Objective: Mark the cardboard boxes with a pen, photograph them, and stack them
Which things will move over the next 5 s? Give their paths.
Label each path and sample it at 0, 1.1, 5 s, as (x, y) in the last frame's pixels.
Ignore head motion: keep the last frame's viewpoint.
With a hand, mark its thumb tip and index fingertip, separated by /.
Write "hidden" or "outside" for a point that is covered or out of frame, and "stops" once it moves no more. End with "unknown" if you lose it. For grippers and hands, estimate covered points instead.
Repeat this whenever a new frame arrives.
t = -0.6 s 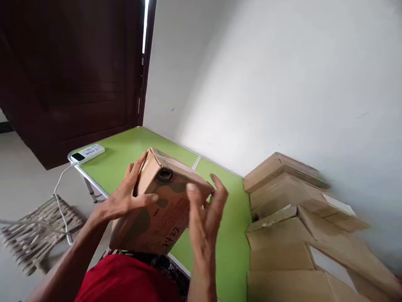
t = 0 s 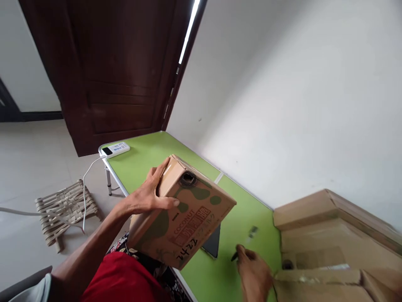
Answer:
green-printed coconut cardboard box: (181, 214) (171, 217) (164, 212)
pen: (245, 243) (236, 216) (233, 237)
smartphone: (212, 242) hidden (200, 206)
left hand: (178, 202)/(169, 158) (176, 202)/(165, 158) (171, 197)/(166, 159)
right hand: (240, 241)/(241, 250) (199, 192)/(198, 192) (189, 226)/(197, 200)

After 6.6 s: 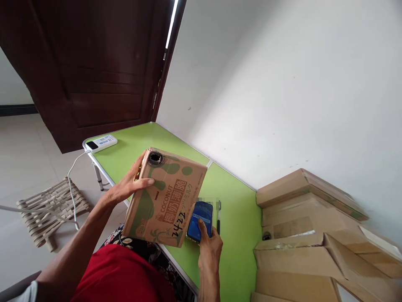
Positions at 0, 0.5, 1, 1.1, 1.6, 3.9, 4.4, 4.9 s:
green-printed coconut cardboard box: (165, 197) (161, 185) (175, 145) (177, 140) (184, 124) stops
plain taped cardboard box: hidden hidden hidden hidden hidden (265, 280) (232, 265) (282, 243)
left hand: (154, 178)/(148, 149) (151, 164)/(149, 144) (161, 147)/(162, 141) (163, 144)/(162, 141) (176, 142)/(169, 131) (231, 209)/(239, 216) (210, 194)/(220, 216) (217, 209)/(217, 211)
right hand: (202, 217)/(200, 223) (204, 219)/(207, 228) (166, 172)/(181, 165) (169, 167)/(183, 160) (178, 145)/(183, 141) unknown

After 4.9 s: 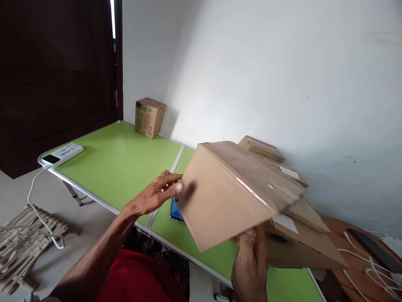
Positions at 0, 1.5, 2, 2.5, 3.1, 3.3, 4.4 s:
plain taped cardboard box: (232, 193) (200, 201) (187, 204) (163, 179) (154, 184) (150, 183) (150, 188)
left hand: (183, 184)/(188, 187) (179, 219)/(185, 158) (180, 235)/(189, 172) (171, 191)/(142, 152) (162, 166)/(141, 144) (161, 168)/(140, 145) (162, 177)/(148, 158)

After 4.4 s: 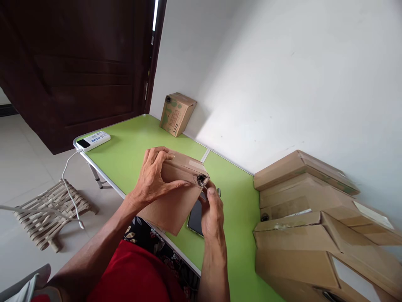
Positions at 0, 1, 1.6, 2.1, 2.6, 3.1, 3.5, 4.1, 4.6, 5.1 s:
pen: (219, 194) (239, 207) (234, 203) (250, 203) (224, 212) stops
smartphone: (196, 217) (196, 217) (196, 217) (196, 217) (196, 217) (196, 216) (227, 216) (204, 208) (217, 210) (208, 210)
left hand: (188, 183)/(175, 159) (187, 177)/(175, 157) stops

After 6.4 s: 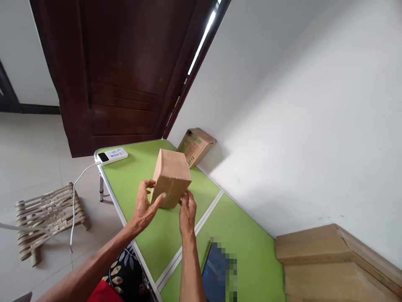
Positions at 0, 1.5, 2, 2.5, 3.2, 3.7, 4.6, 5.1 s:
plain taped cardboard box: (170, 178) (185, 151) stops
cardboard box with white label: outside outside outside outside (237, 292) (219, 277) (187, 251) (184, 250)
left hand: (164, 190)/(154, 181) (196, 181)/(180, 162) outside unknown
right hand: (186, 191)/(182, 185) outside outside outside outside/(248, 293) outside/(230, 274) (194, 228)/(234, 235) (189, 228)/(227, 229)

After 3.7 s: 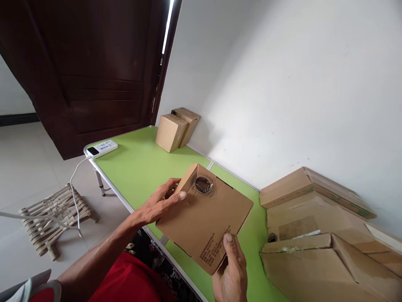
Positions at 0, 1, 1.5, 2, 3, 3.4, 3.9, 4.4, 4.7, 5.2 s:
cardboard box with white label: (205, 216) (178, 205) (176, 206) (179, 209) (185, 224) (184, 222) (182, 223) (170, 203) stops
pen: (226, 231) (226, 231) (226, 231) (225, 235) (227, 229) (222, 228) (245, 224) (242, 238) (237, 248) (229, 230)
left hand: (186, 191)/(189, 182) (172, 192)/(171, 168) (174, 186)/(175, 173) (170, 203)/(164, 177) (182, 215)/(181, 184) (180, 210)/(178, 182) (180, 211)/(180, 183) (160, 191)/(161, 178) (160, 192)/(162, 182) (162, 195)/(157, 181)
right hand: (227, 233)/(220, 220) (184, 189)/(219, 189) (180, 190)/(213, 185) (228, 236)/(230, 242) (205, 206)/(206, 201) (197, 209)/(195, 206) (216, 202)/(215, 201) (235, 241)/(237, 254) (235, 250)/(235, 260) (196, 225)/(216, 234)

